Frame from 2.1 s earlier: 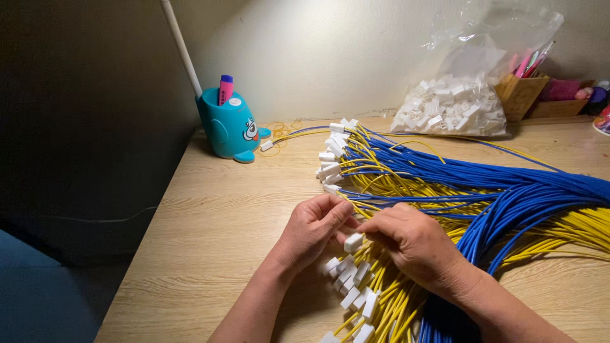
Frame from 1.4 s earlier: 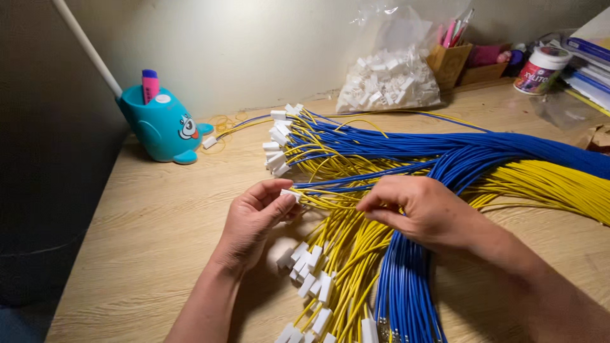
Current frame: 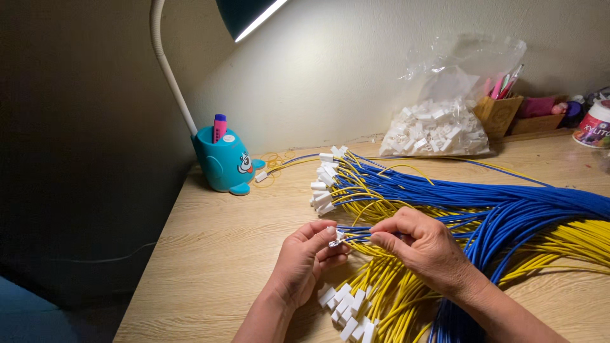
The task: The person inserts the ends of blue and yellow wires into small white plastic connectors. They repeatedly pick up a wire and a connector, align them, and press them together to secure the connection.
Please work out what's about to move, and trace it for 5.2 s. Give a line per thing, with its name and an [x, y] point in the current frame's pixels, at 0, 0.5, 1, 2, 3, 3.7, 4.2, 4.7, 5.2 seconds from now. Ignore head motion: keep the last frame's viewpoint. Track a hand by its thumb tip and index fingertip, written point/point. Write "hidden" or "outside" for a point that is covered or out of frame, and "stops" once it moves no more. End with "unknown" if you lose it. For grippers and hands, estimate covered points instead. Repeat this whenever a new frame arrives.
white connector with yellow wire: hidden hidden hidden hidden hidden [349, 251] [348, 242] stops
blue wire with metal terminal: hidden hidden hidden hidden hidden hidden hidden outside [430, 276]
left hand: [335, 230]/[335, 226] [335, 232]/[336, 228] [334, 232]/[335, 228] [334, 230]/[335, 227] [342, 234]/[339, 230] [340, 233]/[348, 231] [344, 239]/[347, 235] [340, 238]/[346, 232] [342, 234]/[348, 229]
right hand: [374, 239]/[372, 235] [383, 243]/[384, 239] [384, 246]/[387, 246] [379, 245]/[383, 247] [366, 250]/[363, 238] [373, 251]/[367, 250] [384, 249]/[380, 245] outside [436, 270]/[428, 273]

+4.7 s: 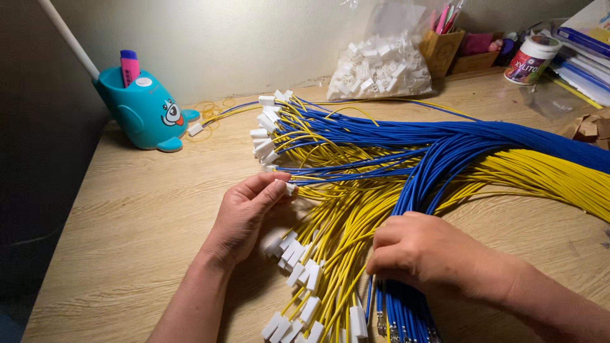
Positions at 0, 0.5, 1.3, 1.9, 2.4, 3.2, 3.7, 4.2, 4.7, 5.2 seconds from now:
blue wire with metal terminal: [375, 289] [370, 212] [316, 184] [316, 183] [317, 185] [314, 185] [307, 188] [301, 188] [305, 186] hidden
left hand: [282, 185]/[289, 179] [283, 181]/[291, 176] [281, 181]/[283, 179] [280, 181]/[282, 179] [279, 180]/[282, 179] [280, 181]/[283, 177] [282, 185]/[284, 181] [283, 182]/[285, 179] [288, 180]/[289, 179] [284, 176]/[285, 167]
right hand: [370, 276]/[377, 274] [376, 205]/[369, 210] [330, 185]/[332, 182] [331, 184]/[332, 182] [330, 185]/[333, 186] [329, 187]/[332, 191] [316, 191]/[320, 193] [309, 192]/[310, 194] [309, 192]/[308, 180] [306, 221]/[310, 223]

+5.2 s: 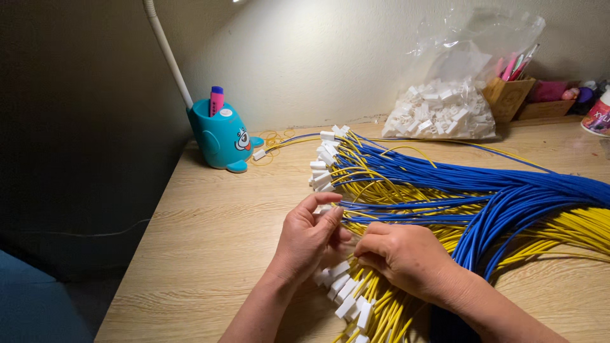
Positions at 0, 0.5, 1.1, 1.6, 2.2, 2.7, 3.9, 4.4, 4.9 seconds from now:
white connector with yellow wire: hidden [354, 220] [351, 219] [349, 221] [350, 220] [345, 221] [355, 224] [351, 221] [332, 213]
blue wire with metal terminal: hidden hidden hidden hidden [427, 335] [363, 219] [365, 225] [357, 220] [356, 221]
left hand: [341, 208]/[342, 200] [349, 214]/[348, 212] [345, 211]/[347, 212] [344, 212]/[348, 213] [346, 212]/[349, 212] [342, 211]/[347, 213] [351, 215]/[352, 218] [348, 213]/[351, 214] [334, 212]/[331, 212]
right hand: [358, 255]/[361, 257] [371, 234]/[377, 232] outside outside [423, 319]/[436, 326] [370, 222]/[370, 225] [372, 225]/[377, 232] [364, 231]/[359, 221] [354, 262]/[338, 256]

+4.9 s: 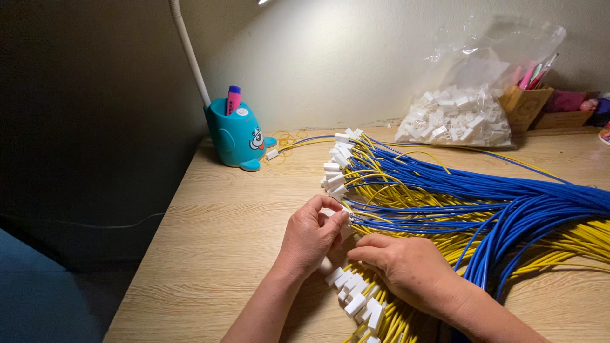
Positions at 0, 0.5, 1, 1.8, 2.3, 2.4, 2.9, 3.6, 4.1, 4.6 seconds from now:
white connector with yellow wire: hidden [353, 224] [355, 224] [358, 222] [353, 219] [353, 220] [352, 222] [356, 223] [367, 224] [372, 221]
blue wire with metal terminal: hidden hidden hidden [425, 299] [375, 221] [377, 223] [380, 222] [380, 222] [379, 224] [385, 225]
left hand: [346, 214]/[343, 214] [343, 201]/[355, 217] [352, 214]/[356, 221] [353, 219]/[361, 215] [347, 212]/[355, 214] [348, 213]/[356, 217] [348, 215]/[356, 216] [352, 216]/[359, 219] [362, 220]/[366, 224] [367, 218]/[369, 221]
right hand: [364, 265]/[348, 259] [382, 234]/[382, 233] [407, 238]/[401, 231] [433, 291]/[434, 293] [386, 226]/[383, 225] [389, 228]/[386, 224] [392, 226]/[391, 220] [393, 222]/[396, 228] [386, 225]/[392, 229] [383, 229]/[377, 214]

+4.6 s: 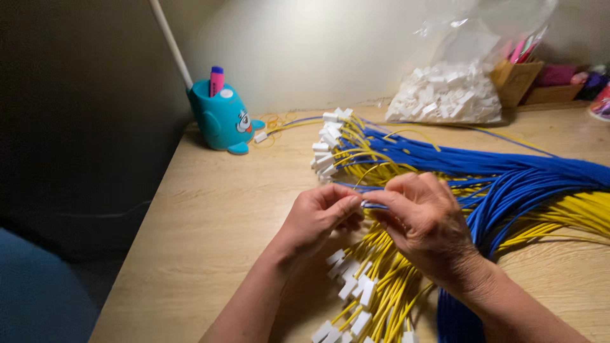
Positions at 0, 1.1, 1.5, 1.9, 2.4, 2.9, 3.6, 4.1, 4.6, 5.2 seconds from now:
blue wire with metal terminal: hidden hidden hidden hidden [441, 311] [429, 259] [373, 211] [381, 211] stops
left hand: [357, 200]/[359, 203] [350, 196]/[361, 204] [353, 210]/[359, 207] [353, 211]/[357, 204] [353, 215]/[360, 204] [353, 215]/[360, 205] [350, 212]/[357, 205] [349, 209]/[357, 204] stops
right hand: [374, 210]/[367, 195] [382, 214]/[382, 216] [393, 220]/[391, 209] [434, 327]/[428, 316] [437, 297]/[442, 301] [443, 246]/[439, 252] [382, 215]/[378, 208] [396, 216]/[393, 208] [397, 214]/[391, 209] [389, 217]/[392, 216]

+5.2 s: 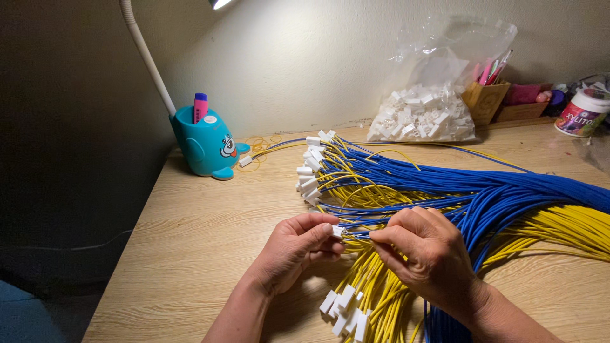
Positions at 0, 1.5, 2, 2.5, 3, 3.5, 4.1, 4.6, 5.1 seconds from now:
white connector with yellow wire: [337, 231] [338, 232] [337, 232] [340, 235] [353, 238] [333, 221] hidden hidden hidden
blue wire with metal terminal: [363, 233] [361, 234] [361, 235] [361, 236] [364, 237] [353, 225] hidden hidden hidden
white connector with yellow wire: hidden hidden hidden hidden hidden hidden [355, 257] [350, 231] [343, 225]
left hand: [333, 228]/[338, 223] [331, 230]/[338, 224] [331, 229]/[338, 223] [333, 232]/[340, 225] [345, 234]/[348, 231] [328, 217]/[333, 213] [329, 212]/[331, 213] [345, 225]/[342, 222] [336, 224]/[336, 216]
right hand: [373, 240]/[376, 239] [372, 237]/[371, 235] [371, 239]/[370, 235] [370, 238]/[370, 237] [369, 239]/[369, 242] [371, 241]/[360, 235] [366, 254]/[357, 248] [369, 243]/[372, 243] [435, 310]/[432, 311]

